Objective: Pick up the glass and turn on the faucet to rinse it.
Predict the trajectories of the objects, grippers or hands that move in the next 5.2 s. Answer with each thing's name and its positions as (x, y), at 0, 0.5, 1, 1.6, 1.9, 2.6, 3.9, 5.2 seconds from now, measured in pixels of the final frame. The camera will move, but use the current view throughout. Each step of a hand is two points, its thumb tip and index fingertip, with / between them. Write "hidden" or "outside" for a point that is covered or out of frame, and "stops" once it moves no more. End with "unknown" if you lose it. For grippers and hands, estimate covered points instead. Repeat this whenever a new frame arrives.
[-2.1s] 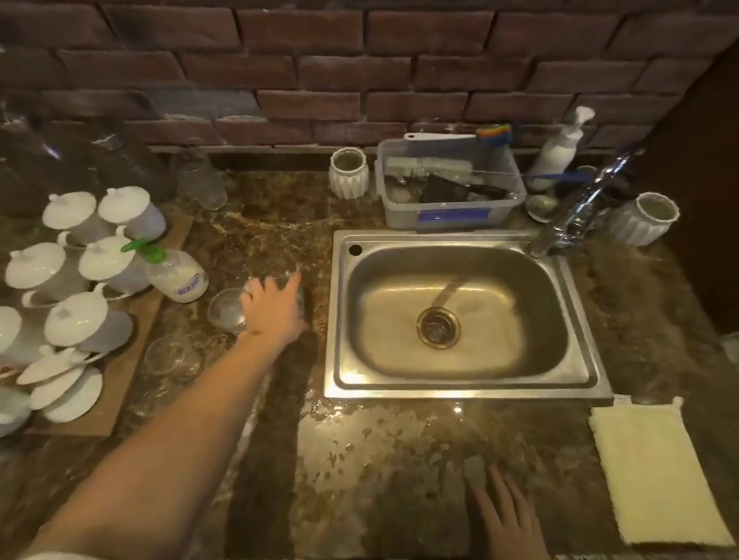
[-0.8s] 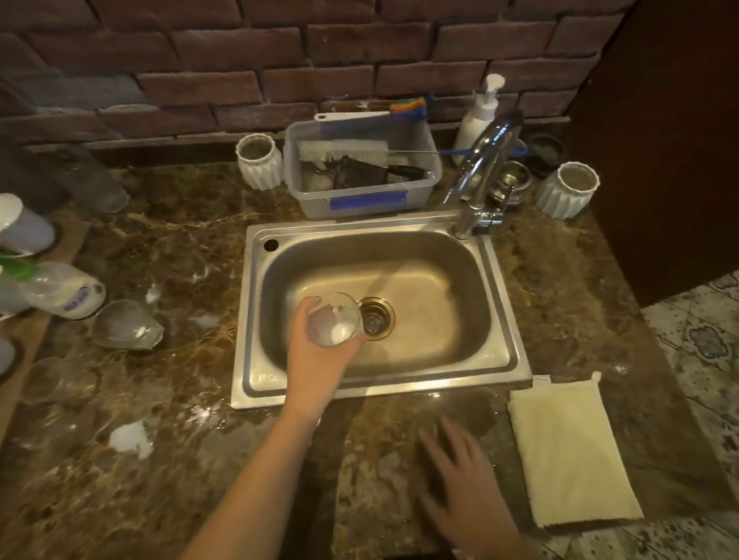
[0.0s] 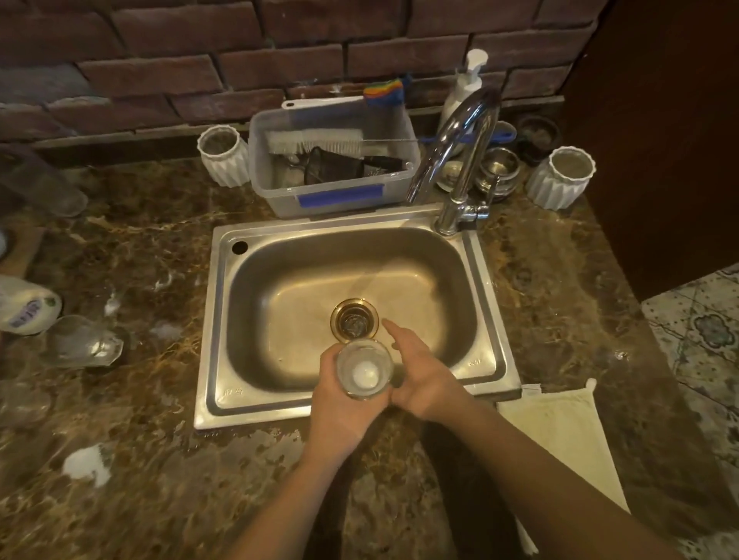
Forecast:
clear drinking glass: (365, 369) (358, 368) (356, 370) (355, 370) (352, 368) (348, 320) (372, 302) (367, 296)
left hand: (395, 389)/(352, 345) (388, 386)/(355, 346) (386, 386)/(356, 345) (386, 388)/(351, 347) (380, 384)/(346, 349) (369, 336)/(337, 301) (386, 329)/(368, 286) (381, 319)/(363, 279)
right hand: (379, 389)/(383, 320) (483, 204)/(498, 172) (497, 183)/(495, 171) (504, 186)/(502, 178) (489, 210)/(501, 199) (405, 378)/(410, 385) (370, 350)/(350, 336) (373, 328)/(361, 327)

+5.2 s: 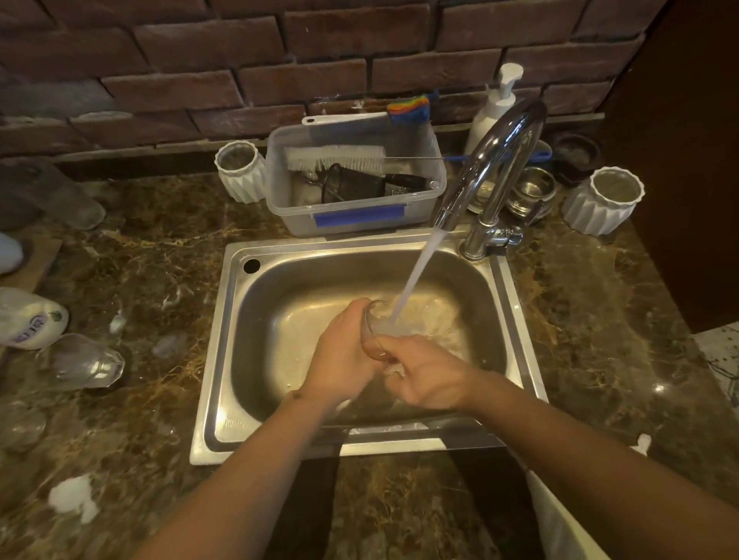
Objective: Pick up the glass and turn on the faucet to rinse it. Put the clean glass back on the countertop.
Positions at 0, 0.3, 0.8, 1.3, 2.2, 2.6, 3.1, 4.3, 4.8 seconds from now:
clear drinking glass: (383, 328) (382, 330) (379, 340) (375, 333) (378, 317) (390, 317) (391, 311) (351, 361) (309, 358)
left hand: (398, 354)/(380, 308) (395, 370)/(393, 315) (383, 379)/(392, 326) (381, 371)/(389, 328) (362, 295)/(378, 315) (376, 300)/(389, 308) (385, 306)/(397, 313) (294, 404)/(297, 400) (291, 439)/(295, 412)
right hand: (388, 364)/(376, 362) (398, 361)/(379, 354) (396, 363)/(375, 354) (390, 359)/(377, 348) (362, 325)/(351, 322) (381, 302)/(370, 313) (385, 299)/(380, 330) (344, 390)/(353, 351) (299, 382)/(316, 339)

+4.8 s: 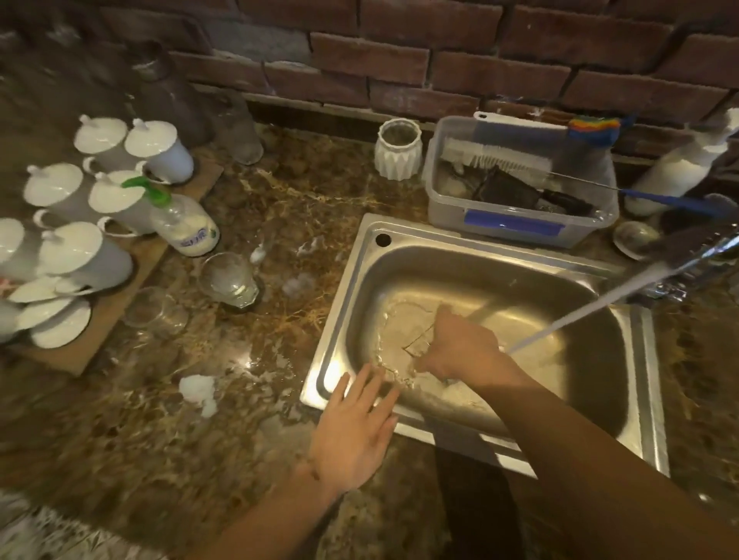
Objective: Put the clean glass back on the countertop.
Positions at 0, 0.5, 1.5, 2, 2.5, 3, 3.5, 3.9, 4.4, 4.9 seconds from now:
clear drinking glass: (425, 344) (300, 271) (294, 280) stops
clear drinking glass: (229, 279) (229, 279) (226, 272) (407, 264) (495, 364) (508, 334) (502, 348) (521, 333) (523, 321) (500, 323)
left hand: (392, 413)/(395, 389) (367, 423)/(361, 388) (367, 429)/(357, 393) (366, 424)/(358, 393) (472, 411)/(465, 348) (525, 366)/(512, 322) (502, 381)/(517, 340) (512, 352)/(528, 307) (501, 346)/(528, 294) (497, 366)/(511, 338)
right hand: (416, 364)/(438, 328) (282, 296)/(304, 251) (216, 295)/(227, 243) (376, 279)/(421, 236) (472, 378)/(514, 338) (513, 388)/(506, 352) (528, 389)/(499, 358) (507, 349)/(490, 339) (518, 325)/(506, 322) (501, 358)/(492, 347)

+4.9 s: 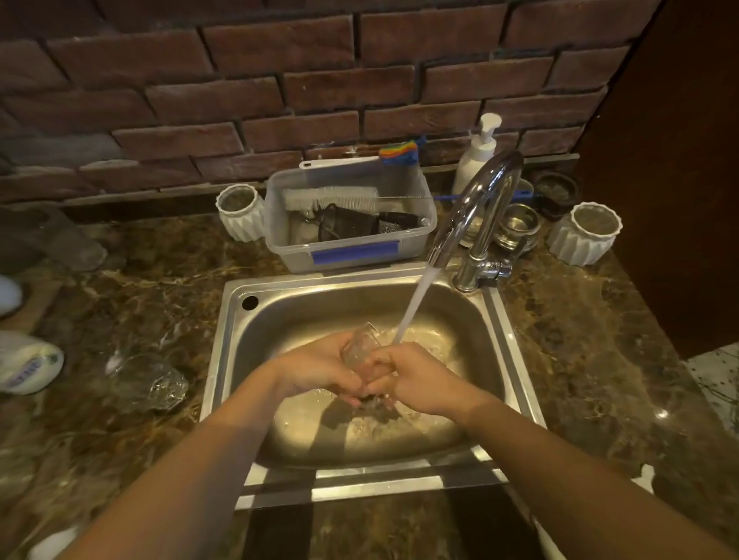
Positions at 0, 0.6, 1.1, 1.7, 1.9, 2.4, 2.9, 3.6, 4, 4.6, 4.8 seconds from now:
clear drinking glass: (364, 350) (362, 345) (387, 331) (388, 328) (393, 334) (390, 327) (354, 399) (262, 402) (88, 431) (87, 395) (92, 397)
left hand: (366, 394)/(377, 360) (364, 395)/(382, 379) (394, 366)/(390, 312) (382, 360)/(394, 314) (378, 365)/(394, 318) (388, 362)/(393, 310) (350, 433)/(342, 394) (291, 420)/(246, 390) (121, 434)/(50, 435) (109, 405)/(47, 404) (103, 424)/(30, 437)
right hand: (367, 384)/(355, 378) (367, 384)/(359, 381) (378, 363)/(365, 354) (378, 379)/(348, 351) (387, 383)/(351, 360) (377, 375)/(353, 344) (400, 410)/(389, 396) (389, 451)/(401, 461) (393, 462)/(399, 479) (370, 440)/(381, 456) (374, 448)/(388, 469)

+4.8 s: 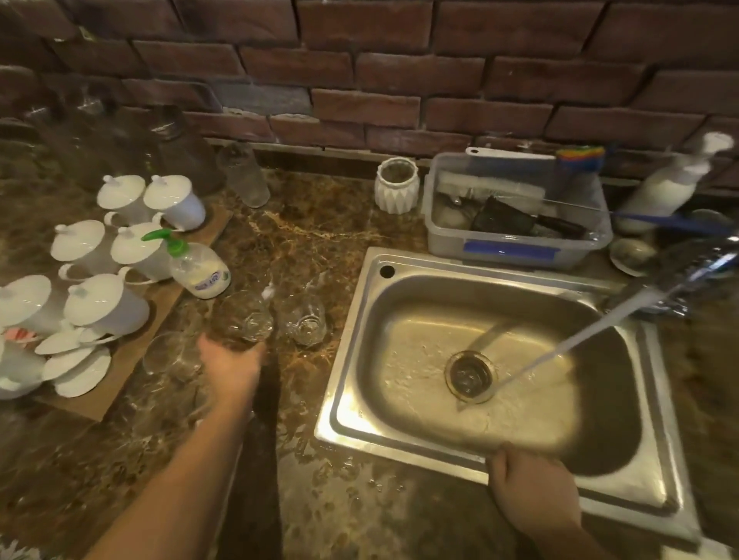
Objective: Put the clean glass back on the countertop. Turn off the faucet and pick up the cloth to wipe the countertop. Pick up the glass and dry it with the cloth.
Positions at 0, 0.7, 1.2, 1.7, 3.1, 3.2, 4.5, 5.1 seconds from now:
clear drinking glass: (304, 320) (304, 320) (304, 320) (304, 320) (304, 320) (308, 303) outside outside
chrome faucet handle: (713, 303) (713, 303) (695, 303) (687, 293) stops
pale yellow cloth: (704, 552) (704, 552) (704, 552) (704, 552) (516, 555) (515, 554) (521, 544) (448, 551)
left hand: (265, 343)/(213, 335) (442, 445)/(435, 446) (440, 447)/(431, 443) (455, 451)/(443, 428) (336, 314)/(278, 302) (336, 314)/(284, 298) outside/(396, 532) outside/(452, 527)
right hand: (496, 444)/(505, 468) (641, 365)/(653, 337) (686, 314)/(705, 274) (656, 535)/(676, 518) (446, 555)/(464, 499) outside/(464, 499) outside/(483, 527) outside

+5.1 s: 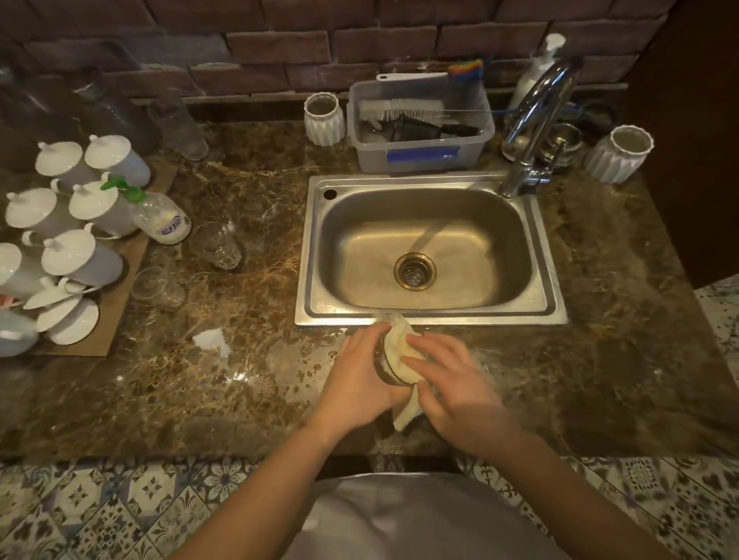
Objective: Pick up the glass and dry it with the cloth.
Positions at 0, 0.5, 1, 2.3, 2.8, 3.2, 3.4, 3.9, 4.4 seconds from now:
clear drinking glass: (393, 358) (387, 325) (400, 330) (379, 277) (394, 261) (392, 318) (403, 261) (391, 296) (401, 272)
pale yellow cloth: (404, 364) (396, 370) (409, 358) (388, 334) (400, 312) (409, 346) (411, 312) (391, 344) (407, 319)
left hand: (415, 387)/(397, 327) (412, 373)/(410, 320) (419, 373)/(432, 320) (393, 260)/(412, 242) (383, 252)/(391, 225) (405, 276)/(435, 274) (418, 255)/(415, 231) (384, 286)/(414, 283) (399, 270)/(412, 258)
right hand: (419, 387)/(402, 359) (419, 380)/(384, 338) (433, 369)/(402, 365) (414, 341)/(392, 326) (412, 327)/(392, 307) (424, 330)/(401, 336) (427, 315)/(410, 302) (421, 337)/(399, 340) (423, 334)/(403, 317)

